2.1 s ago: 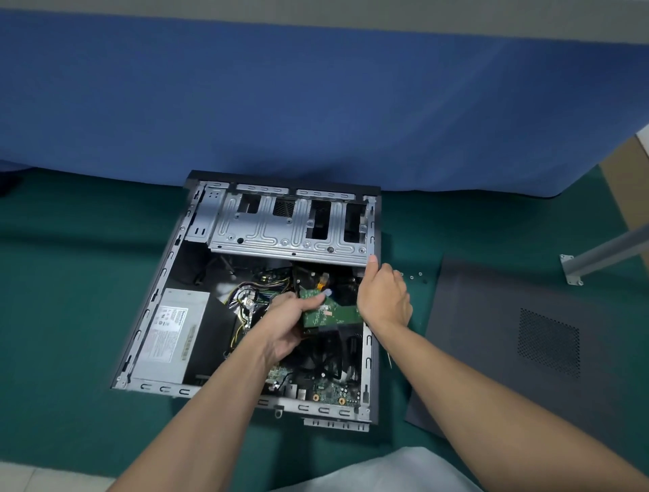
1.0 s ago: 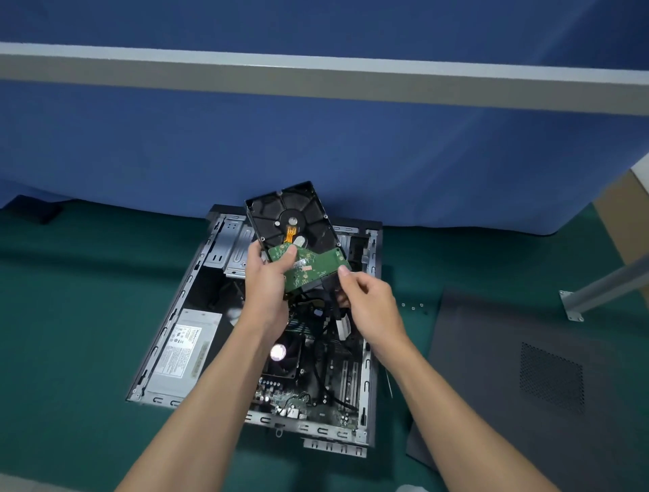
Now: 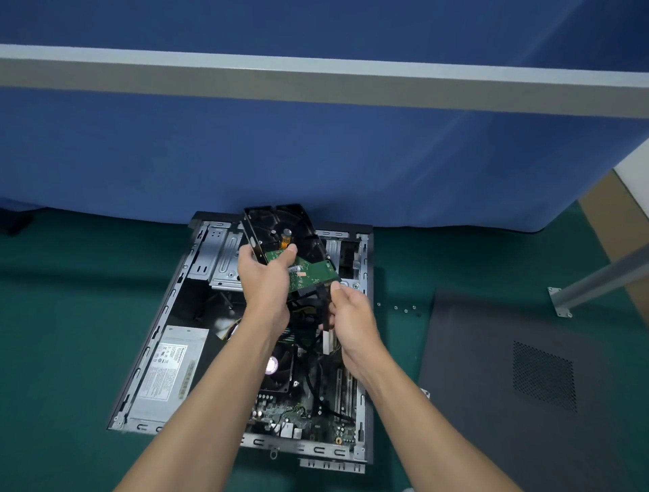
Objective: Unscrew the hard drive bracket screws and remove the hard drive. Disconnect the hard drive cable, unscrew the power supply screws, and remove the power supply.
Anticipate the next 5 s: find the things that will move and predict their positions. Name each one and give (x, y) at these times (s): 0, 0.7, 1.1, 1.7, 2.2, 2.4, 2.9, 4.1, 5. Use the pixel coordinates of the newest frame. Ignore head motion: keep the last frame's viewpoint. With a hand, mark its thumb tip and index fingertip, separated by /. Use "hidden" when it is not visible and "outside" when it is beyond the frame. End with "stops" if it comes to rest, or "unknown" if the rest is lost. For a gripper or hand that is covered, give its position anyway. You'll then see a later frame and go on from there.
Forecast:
hard drive with green circuit board: (290, 249) (289, 245) (288, 254) (396, 255) (477, 334) (473, 339) (477, 346) stops
black data cable with white tag: (328, 327) hidden hidden hidden hidden hidden (314, 375) (324, 387) (327, 374)
left hand: (296, 246)/(277, 246) (298, 244)/(277, 243) (294, 251)/(275, 249) (356, 229)/(385, 243) (380, 304)/(366, 268) (380, 306)/(366, 270) (337, 299)/(327, 265) (298, 293)/(310, 273) (300, 293)/(311, 273)
right hand: (331, 282)/(315, 302) (315, 275)/(310, 301) (315, 284)/(312, 307) (380, 264)/(404, 257) (450, 340)/(508, 329) (444, 348)/(500, 332) (425, 312)/(427, 305) (335, 335)/(331, 331) (327, 327)/(325, 326)

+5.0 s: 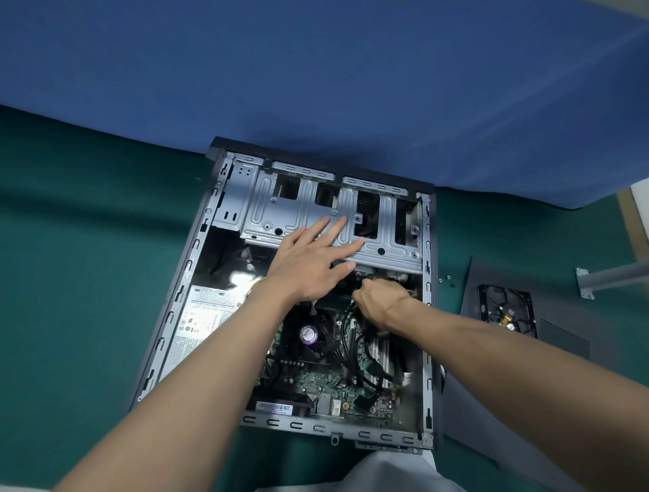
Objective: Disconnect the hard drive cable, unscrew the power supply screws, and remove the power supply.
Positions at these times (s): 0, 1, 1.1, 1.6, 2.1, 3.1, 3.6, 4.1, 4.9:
black data cable with white tag: (363, 343) (367, 321) (393, 288) (512, 280) (497, 289) (480, 262) stops
left hand: (356, 258)/(366, 235) (360, 256)/(368, 232) (369, 258)/(371, 231) (392, 273)/(386, 239) (351, 257)/(350, 226) (312, 251)/(323, 224) (311, 251)/(321, 223) (314, 249)/(321, 221) (311, 247)/(315, 223)
right hand: (367, 294)/(361, 291) (419, 262)/(415, 255) (464, 257)/(464, 253) (562, 343)/(569, 336) (532, 351)/(531, 343) (366, 309)/(376, 270) (322, 264)/(331, 292) (326, 272)/(327, 272) (328, 273)/(329, 273)

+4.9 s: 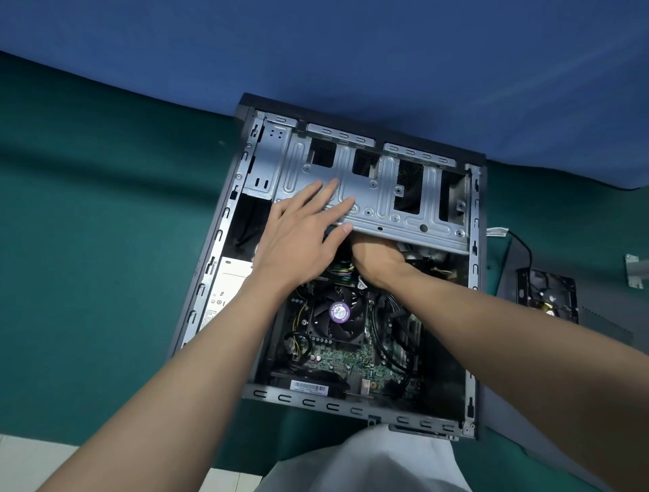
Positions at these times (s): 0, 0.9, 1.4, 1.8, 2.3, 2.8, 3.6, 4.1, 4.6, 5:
black power cable with connectors: hidden hidden hidden (379, 315) (470, 233) (642, 250) (582, 320) (571, 361) stops
yellow-handled screwdriver: (447, 318) (447, 318) (447, 318) (447, 318) (447, 318) (447, 318) (447, 318) (447, 318) (486, 291) (526, 263)
left hand: (348, 221)/(352, 194) (348, 220)/(350, 195) (348, 221)/(351, 196) (349, 222)/(350, 196) (490, 271)/(476, 301) outside (507, 285)/(493, 249) (488, 288)/(482, 273) (498, 282)/(493, 269) (497, 299)/(500, 269)
right hand: (359, 249)/(359, 249) (357, 246)/(357, 244) (376, 253)/(373, 259) (373, 264)/(370, 262) (519, 239)/(509, 224) (527, 308)/(533, 245) (575, 328)/(598, 317) (536, 328)/(531, 310) (444, 305)/(442, 284) (523, 288)/(535, 250)

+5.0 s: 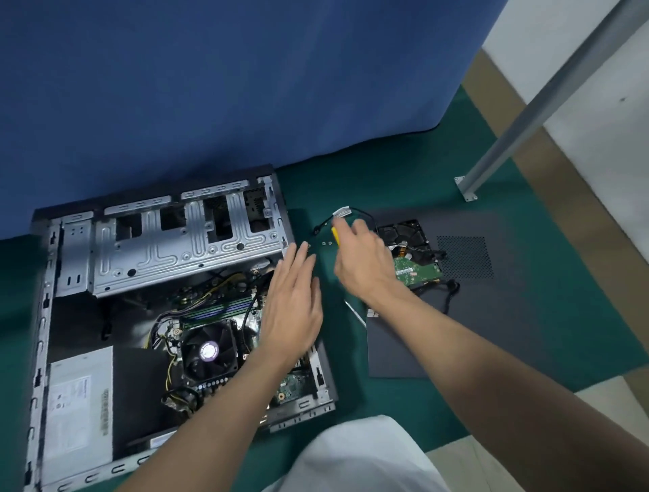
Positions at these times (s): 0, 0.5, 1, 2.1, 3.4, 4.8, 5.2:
yellow-handled screwdriver: (335, 233) (248, 321) outside outside outside outside outside
left hand: (313, 275)/(311, 250) (234, 386)/(232, 368) outside/(79, 472) outside outside outside outside
right hand: (342, 254)/(335, 221) (248, 321)/(271, 324) outside outside outside outside outside

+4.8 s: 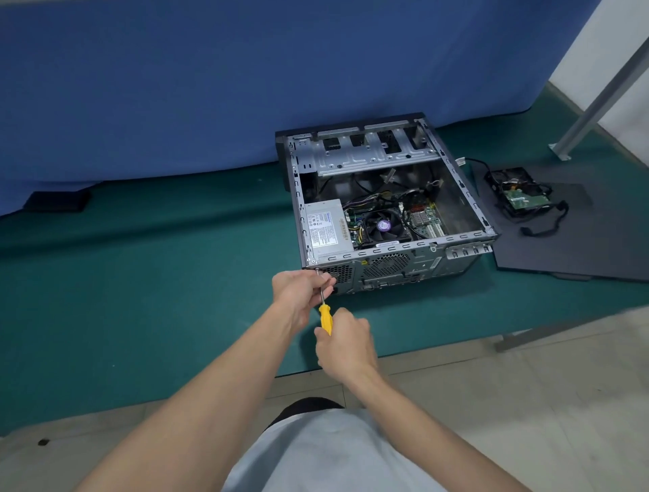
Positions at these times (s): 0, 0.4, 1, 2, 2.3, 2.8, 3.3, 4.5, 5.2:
yellow-handled screwdriver: (324, 309) (322, 310) (323, 310) (327, 314) (327, 312) (326, 315) (328, 314) (405, 282) (517, 206)
left hand: (328, 281)/(323, 277) (324, 280)/(322, 276) (324, 285)/(319, 276) (317, 286)/(318, 274) (322, 283)/(319, 274) (318, 284)/(317, 273) (320, 281)/(322, 275) (342, 267)/(345, 269) (421, 216)/(408, 187)
right hand: (319, 325)/(330, 332) (319, 335)/(321, 335) (315, 334)/(320, 329) (321, 321)/(312, 325) (316, 323)/(315, 326) (321, 321)/(310, 328) (324, 320)/(315, 325) (368, 279)/(386, 293) (486, 206)/(484, 207)

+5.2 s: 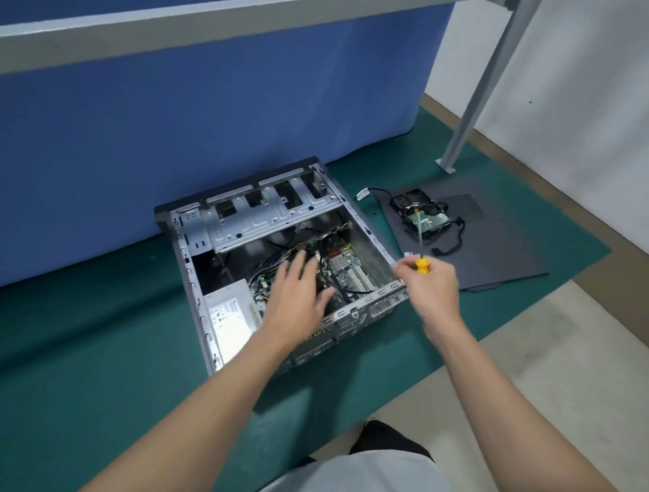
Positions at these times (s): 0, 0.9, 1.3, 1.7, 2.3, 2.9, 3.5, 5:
yellow-handled screwdriver: (422, 262) (354, 216) (371, 202) (353, 239) (301, 413) (296, 415) (291, 406) (295, 409)
left hand: (334, 285)/(315, 253) (328, 223)/(309, 207) (312, 240)/(294, 217) (268, 335)/(266, 297) (239, 369)/(237, 364) (251, 351)/(283, 366) (250, 351)/(281, 366) (284, 364)/(285, 365)
right hand: (394, 265)/(392, 268) (359, 220)/(358, 224) (366, 204)/(371, 203) (346, 241)/(350, 251) (297, 412)/(293, 424) (290, 407)/(281, 425) (289, 403)/(289, 424) (301, 442)/(304, 444)

